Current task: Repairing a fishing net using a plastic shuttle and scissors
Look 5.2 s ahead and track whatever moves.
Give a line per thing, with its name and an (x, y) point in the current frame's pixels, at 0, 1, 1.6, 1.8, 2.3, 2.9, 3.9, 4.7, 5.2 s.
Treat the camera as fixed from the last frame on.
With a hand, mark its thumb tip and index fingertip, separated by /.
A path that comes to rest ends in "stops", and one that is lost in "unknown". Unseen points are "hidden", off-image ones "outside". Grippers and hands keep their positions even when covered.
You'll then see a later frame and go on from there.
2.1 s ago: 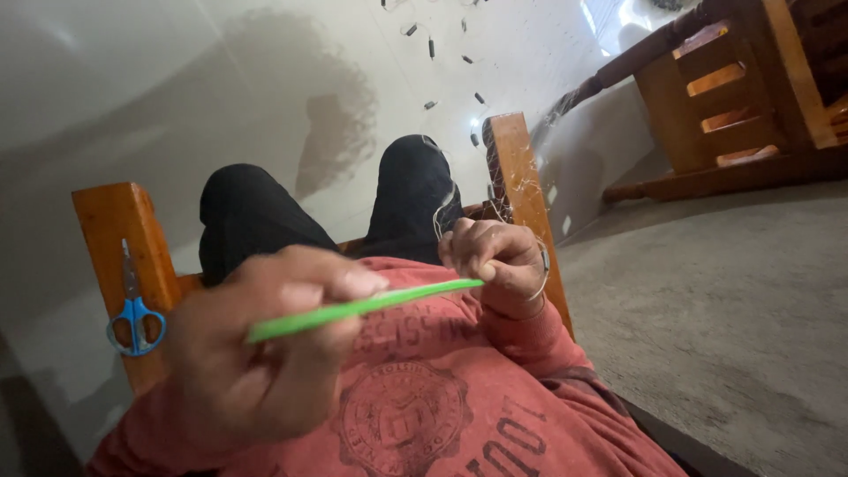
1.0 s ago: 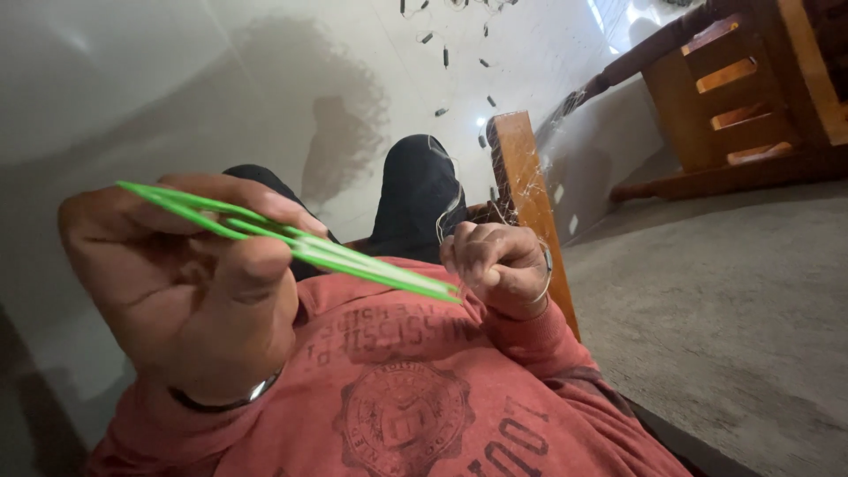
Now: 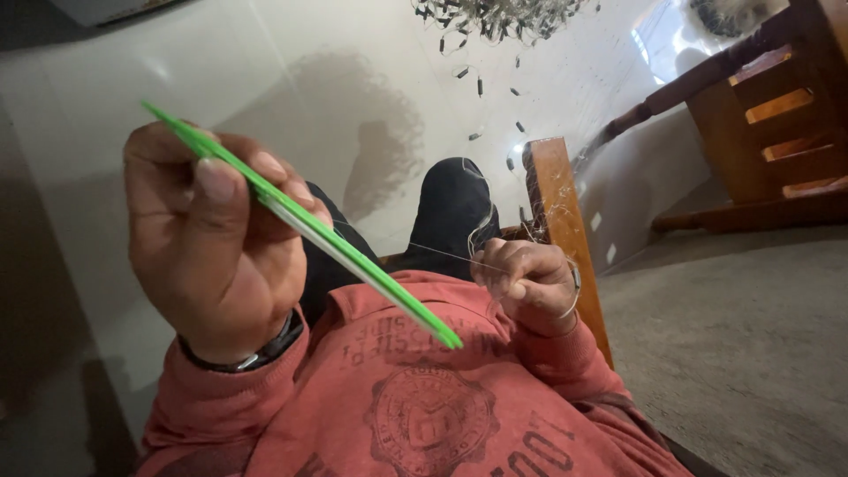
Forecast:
green plastic netting shuttle: (307, 228) (429, 375) (448, 363) (454, 348) (462, 291) (273, 337) (355, 342) (477, 402) hidden
left hand: (216, 168)/(212, 152) (485, 308)/(464, 293) (487, 294)/(462, 285) (485, 280)/(463, 268) (465, 251)/(466, 235) (186, 345)/(220, 357) (388, 356)/(392, 365) (399, 463)/(404, 413) (472, 320)/(488, 286)
right hand: (510, 290)/(506, 292) (511, 285)/(502, 286) (508, 287)/(503, 291) (509, 288)/(505, 293) (504, 285)/(503, 293) (494, 278)/(494, 276) (492, 283)/(485, 279) (500, 261)/(497, 258) (505, 273)/(504, 272)

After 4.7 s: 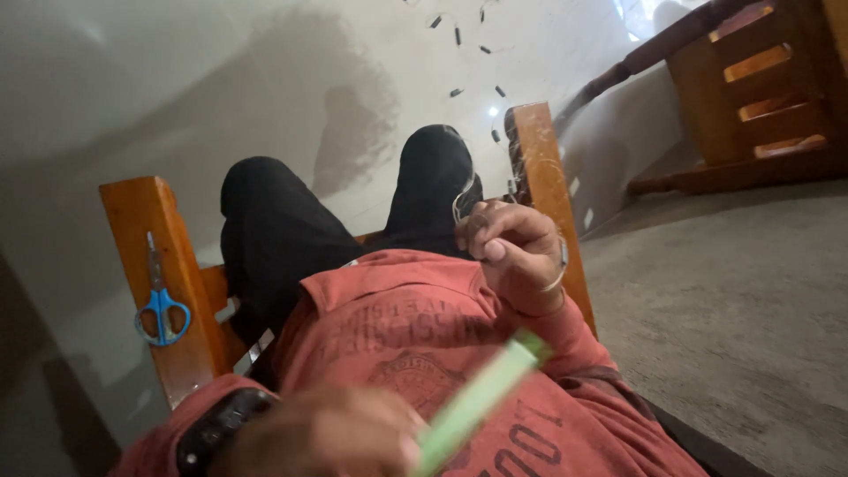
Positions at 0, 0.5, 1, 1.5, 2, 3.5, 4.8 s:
blue-handled scissors: (159, 295) (159, 295) (159, 295) (159, 295) (159, 295) (153, 307) (454, 285)
fishing net with weights: (496, 162) (498, 160) (520, 159) (521, 160) (515, 157) (513, 162) (539, 167)
left hand: outside/(392, 432) (459, 313)/(475, 275) (478, 274)/(474, 272) (492, 301)/(499, 296) (496, 305)/(502, 295) (170, 319)/(152, 317) (404, 323)/(436, 296)
right hand: (487, 249)/(483, 245) (493, 263)/(493, 262) (503, 264)/(500, 261) (512, 269)/(508, 253) (506, 279)/(487, 281) (512, 289)/(502, 291) (519, 292)/(518, 290)

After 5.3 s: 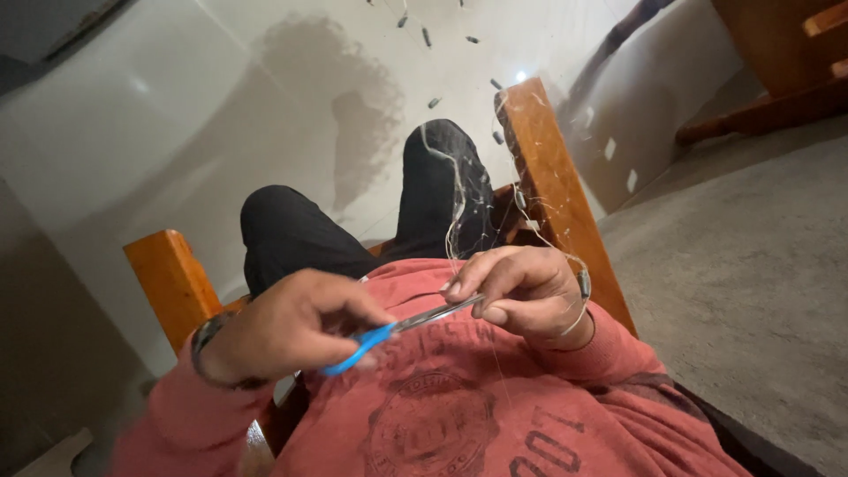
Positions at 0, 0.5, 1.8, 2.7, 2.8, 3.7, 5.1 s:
green plastic netting shuttle: hidden hidden (357, 306) (296, 380) (285, 385) stops
blue-handled scissors: (392, 329) (182, 357) (159, 366) stops
fishing net with weights: (488, 175) (443, 175) (409, 181) (367, 198) (353, 202) (368, 199) (368, 199)
left hand: (360, 356)/(391, 332) (199, 374)/(197, 374) (324, 242)/(345, 259) (257, 317)/(288, 331) (244, 332)/(276, 344) (244, 328)/(269, 338) (243, 325)/(274, 332)
right hand: (484, 312)/(482, 310) (495, 254)/(488, 261) (493, 216)/(487, 214) (357, 185)/(370, 184) (317, 172)/(328, 160) (408, 258)/(401, 259) (427, 275)/(424, 263)

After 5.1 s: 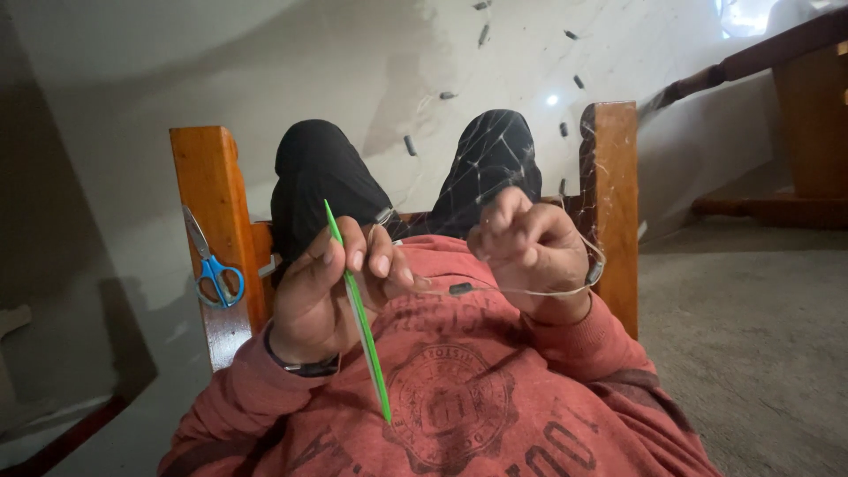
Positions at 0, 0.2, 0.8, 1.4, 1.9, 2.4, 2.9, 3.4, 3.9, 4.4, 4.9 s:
green plastic netting shuttle: (359, 311) (358, 312) (361, 314) (363, 309) (369, 306) (390, 310) (375, 152) (452, 117) (433, 165) (436, 185) (480, 245)
fishing net with weights: (497, 159) (496, 159) (493, 161) (493, 159) (500, 161) (508, 152) (587, 132) (609, 126) (613, 154) (600, 160) (582, 158)
left hand: (333, 245)/(356, 262) (333, 247)/(354, 265) (336, 246)/(358, 263) (341, 247)/(359, 265) (347, 248)/(365, 265) (388, 268)/(397, 273) (375, 142)/(386, 156) (471, 68)/(451, 129) (440, 145)/(431, 181) (492, 181)/(466, 209) (536, 267)/(539, 253)
right hand: (520, 253)/(519, 240) (507, 272)/(502, 261) (509, 287)/(499, 273) (502, 277)/(501, 261) (506, 273)/(506, 257) (507, 265)/(509, 258) (537, 224)/(537, 220) (537, 208)/(510, 154) (521, 235)/(491, 194) (504, 232)/(505, 216) (551, 250)/(543, 248)

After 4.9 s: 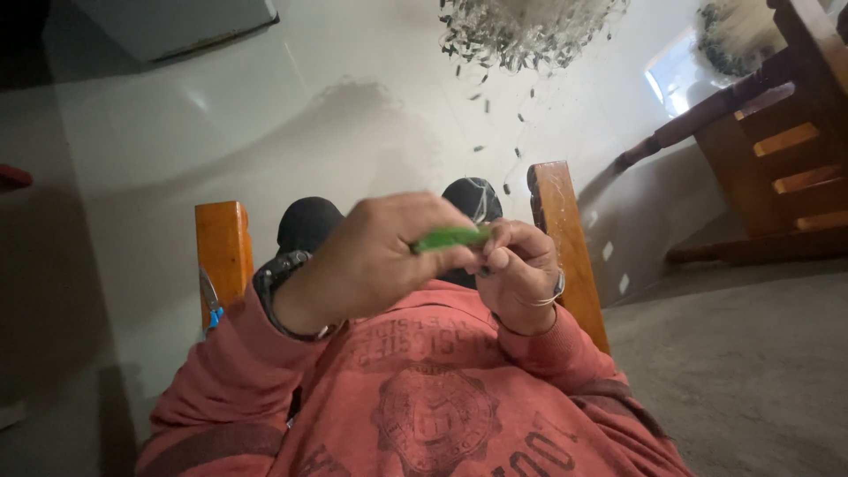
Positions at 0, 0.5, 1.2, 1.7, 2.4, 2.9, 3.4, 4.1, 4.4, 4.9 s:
green plastic netting shuttle: (431, 240) (422, 243) (439, 262) (437, 266) (428, 266) (427, 265) (428, 270) (417, 273) (408, 259) (441, 268)
fishing net with weights: (497, 179) (501, 176) (509, 182) (506, 183) (503, 185) (499, 188) (490, 189) (484, 192) (483, 189) (491, 184)
left hand: (471, 251)/(474, 243) (447, 219)/(444, 231) (469, 254)/(477, 253) (470, 262)/(474, 265) (460, 262)/(465, 264) (454, 264)/(460, 263) (463, 266)/(470, 270) (449, 265)/(456, 269) (443, 246)/(448, 242) (461, 250)/(477, 239)
right hand: (493, 252)/(490, 255) (509, 249)/(499, 214) (476, 266)/(481, 241) (483, 266)/(485, 247) (476, 259)/(478, 255) (478, 276)/(480, 275) (488, 279)/(489, 277) (476, 294)/(478, 288) (490, 291)/(486, 283) (498, 294)/(498, 262)

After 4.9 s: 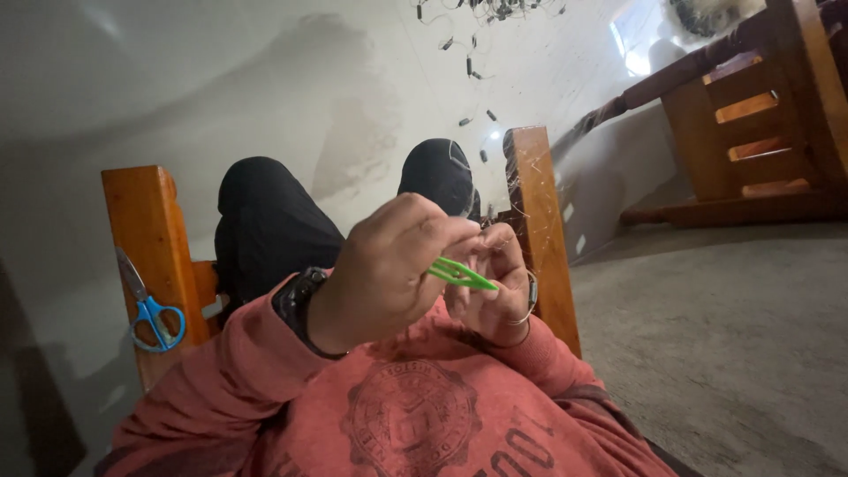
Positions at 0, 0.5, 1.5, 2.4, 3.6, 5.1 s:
green plastic netting shuttle: (427, 265) (426, 268) (435, 271) (406, 282) (369, 353) (300, 262)
fishing net with weights: (484, 162) (479, 165) (489, 170) (487, 173) (470, 175) (469, 186)
left hand: (449, 243)/(470, 233) (468, 251)/(474, 236) (482, 264)/(474, 257) (445, 278)/(441, 283) (415, 305)/(427, 284) (286, 221)/(317, 228)
right hand: (486, 287)/(484, 249) (475, 294)/(479, 252) (491, 266)/(480, 246) (450, 297)/(452, 296) (468, 270)/(465, 270) (507, 254)/(502, 259)

